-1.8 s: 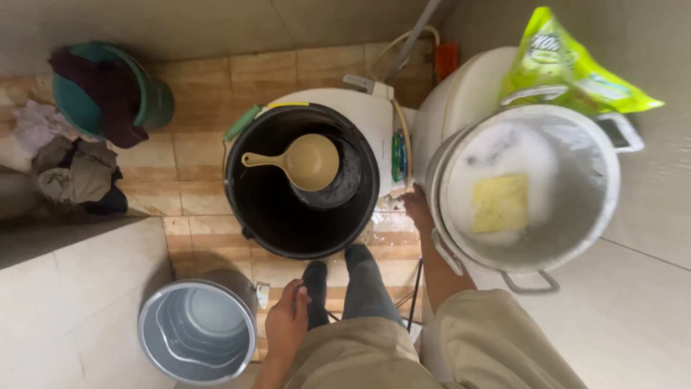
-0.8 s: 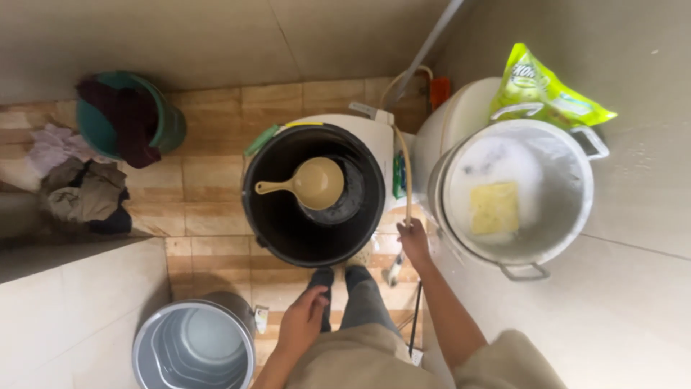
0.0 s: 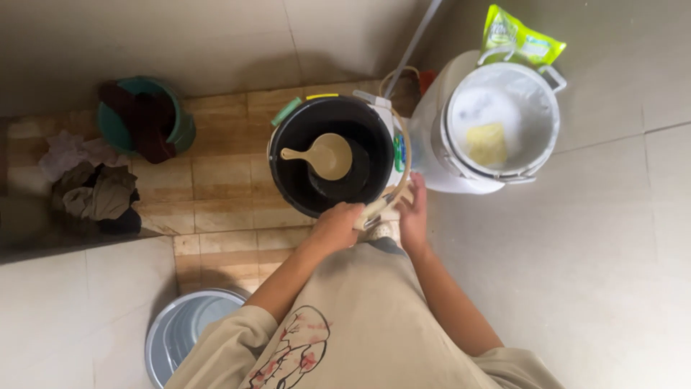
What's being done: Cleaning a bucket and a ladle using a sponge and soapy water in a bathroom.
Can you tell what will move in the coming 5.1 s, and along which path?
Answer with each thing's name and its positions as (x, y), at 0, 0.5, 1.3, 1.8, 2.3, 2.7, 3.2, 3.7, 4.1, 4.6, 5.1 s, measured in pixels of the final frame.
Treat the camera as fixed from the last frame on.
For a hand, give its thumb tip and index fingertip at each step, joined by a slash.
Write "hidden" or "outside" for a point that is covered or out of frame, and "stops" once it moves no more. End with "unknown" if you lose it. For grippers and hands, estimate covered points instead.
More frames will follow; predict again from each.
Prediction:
cream hose spray nozzle: (373, 214) (389, 212) (413, 206) (408, 198) (385, 207) (377, 192) (412, 168) (383, 188) (382, 199) (418, 186) (405, 201)
left hand: (357, 227)/(365, 209) (364, 208)/(367, 198) (331, 170)/(336, 178) (300, 201)/(287, 190) (315, 202)/(301, 184) (317, 214)/(312, 191) stops
right hand: (397, 202)/(414, 175) (383, 212)/(388, 199) (405, 206)/(412, 208) (400, 200)/(406, 202) (383, 214)/(385, 208) (381, 196)/(381, 188) (414, 175)/(417, 161) (391, 194)/(393, 188) (382, 208)/(381, 197) (410, 188)/(415, 184) (394, 206)/(398, 197)

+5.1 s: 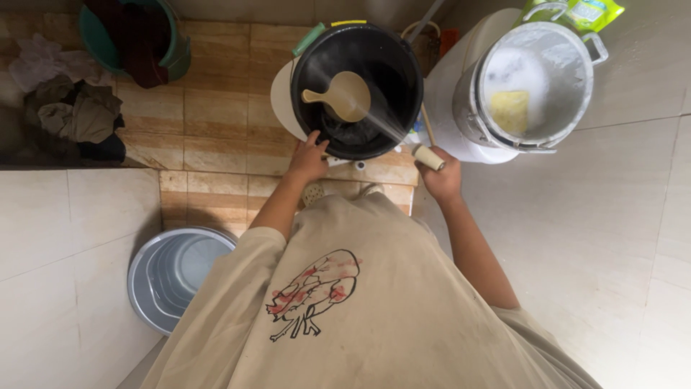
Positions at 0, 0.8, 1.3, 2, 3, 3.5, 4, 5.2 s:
cream hose spray nozzle: (429, 158) (438, 146) (409, 156) (415, 131) (420, 158) (403, 148) (426, 135) (446, 142)
left hand: (325, 163)/(327, 140) (329, 147)/(328, 132) (320, 152)/(310, 126) (314, 157)/(312, 129) stops
right hand: (416, 162)/(421, 154) (434, 147)/(437, 143) (408, 164)/(409, 153) (420, 140)/(424, 130) (417, 161)/(416, 155) (408, 153)/(406, 147) (427, 142)/(429, 136) (437, 144)/(441, 140)

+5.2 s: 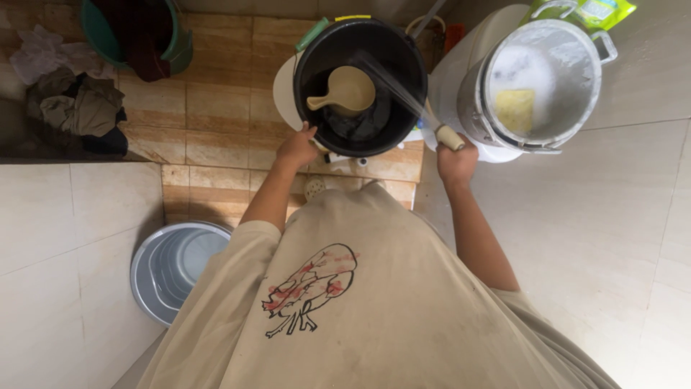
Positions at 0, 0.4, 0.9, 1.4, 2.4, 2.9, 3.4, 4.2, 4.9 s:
cream hose spray nozzle: (450, 138) (449, 159) (428, 161) (424, 146) (433, 160) (422, 134) (427, 142) (407, 136) (429, 146)
left hand: (312, 148)/(315, 125) (316, 151)/(316, 125) (342, 119)/(347, 110) (337, 139)/(342, 131) (340, 144)/(346, 133) (336, 149)/(342, 138) (330, 153)/(336, 140) (358, 147)/(359, 130) (335, 161)/(337, 149)
right hand: (442, 140)/(446, 136) (439, 159)/(441, 156) (420, 166)/(421, 158) (430, 153)/(428, 142) (426, 162)/(428, 155) (426, 141)/(426, 134) (424, 141)/(426, 136) (414, 145)/(416, 136) (428, 145)/(430, 139)

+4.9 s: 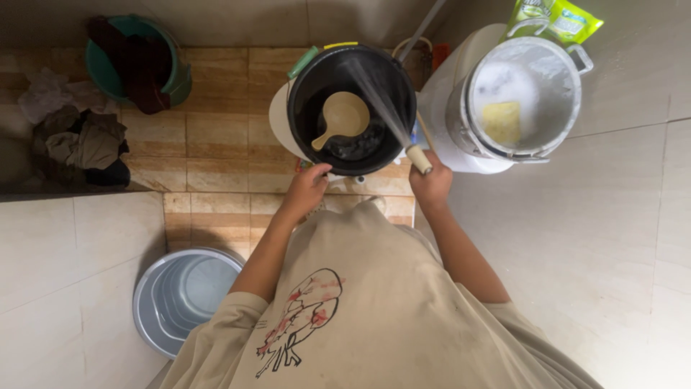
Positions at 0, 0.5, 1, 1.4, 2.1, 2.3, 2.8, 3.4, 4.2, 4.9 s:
black plastic bucket: (351, 110) (351, 110) (339, 98) (339, 98) (339, 98) (339, 98) (339, 98) (339, 98) (337, 119) (328, 102)
beige plastic ladle: (344, 116) (344, 116) (344, 116) (344, 116) (335, 108) (337, 96) (355, 81) (358, 73) (375, 40) (337, 39)
cream hose spray nozzle: (419, 160) (405, 179) (391, 185) hidden hidden hidden hidden hidden hidden hidden
left hand: (328, 178)/(330, 166) (359, 162)/(362, 146) (320, 171)/(323, 158) (309, 172)/(313, 157) (331, 141)/(326, 141) (331, 144)/(328, 136) (326, 135)/(323, 116) (321, 120)/(318, 110) (275, 135)/(264, 122) (290, 98)/(289, 92)
right hand: (418, 159)/(419, 153) (404, 182)/(404, 175) (406, 185)/(388, 177) (376, 190)/(370, 184) (373, 169)/(374, 162) (369, 137)/(366, 134) (365, 103)/(348, 103) (359, 125)/(366, 112) (374, 84)/(382, 69) (348, 84)/(350, 72)

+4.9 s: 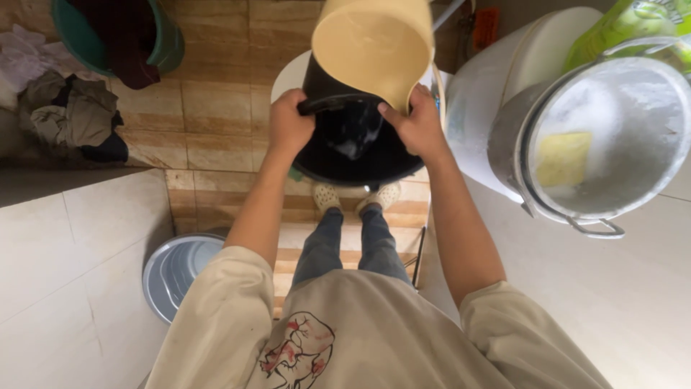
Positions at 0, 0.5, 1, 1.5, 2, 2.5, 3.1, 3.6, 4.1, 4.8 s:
black plastic bucket: (356, 121) (349, 83) (342, 91) (351, 99) (348, 98) (382, 134) (373, 136) (372, 140) (371, 133) (366, 138)
beige plastic ladle: (374, 49) (385, 65) (394, 77) (380, 146) (397, 175) (416, 174) (404, 190) (409, 202) stops
yellow sponge: (564, 159) (564, 159) (564, 159) (564, 159) (564, 159) (564, 159) (564, 159) (564, 159) (581, 148) (586, 143)
left hand: (308, 112)/(306, 105) (321, 129)/(322, 120) (319, 139)/(316, 119) (318, 191)/(315, 177) (317, 182)/(302, 159) (325, 173)/(318, 166) (337, 184)/(336, 181) (356, 207)/(346, 203) (347, 201)/(320, 188) (315, 195)/(311, 182)
right hand: (384, 105)/(387, 88) (388, 124)/(389, 102) (383, 138)/(387, 128) (379, 193)/(379, 181) (386, 214)/(397, 197) (391, 223)/(398, 205) (402, 202)/(403, 185) (437, 223)/(435, 204) (567, 173)/(597, 131) (582, 163)/(613, 144)

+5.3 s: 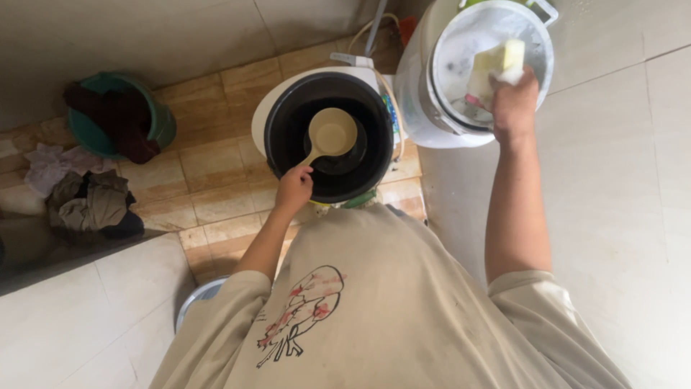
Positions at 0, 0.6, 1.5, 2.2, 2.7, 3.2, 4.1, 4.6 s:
beige plastic ladle: (330, 134) (339, 114) (323, 126) (307, 136) (323, 123) (312, 136) (299, 135) (288, 123)
yellow sponge: (499, 67) (532, 73) (476, 81) (475, 81) (339, 134) (354, 101) (338, 76) (323, 121)
left hand: (306, 174)/(309, 169) (323, 165)/(313, 151) (309, 181)/(299, 172) (317, 182)/(316, 184) (331, 175)/(332, 175) (325, 177)/(328, 186) (328, 180)/(333, 189) (321, 177)/(320, 165)
right hand: (492, 75)/(498, 61) (538, 74)/(561, 51) (466, 94)/(485, 66) (465, 98)/(478, 76) (336, 146)/(329, 119) (359, 123)/(351, 108) (338, 124)/(318, 114) (314, 149)/(301, 127)

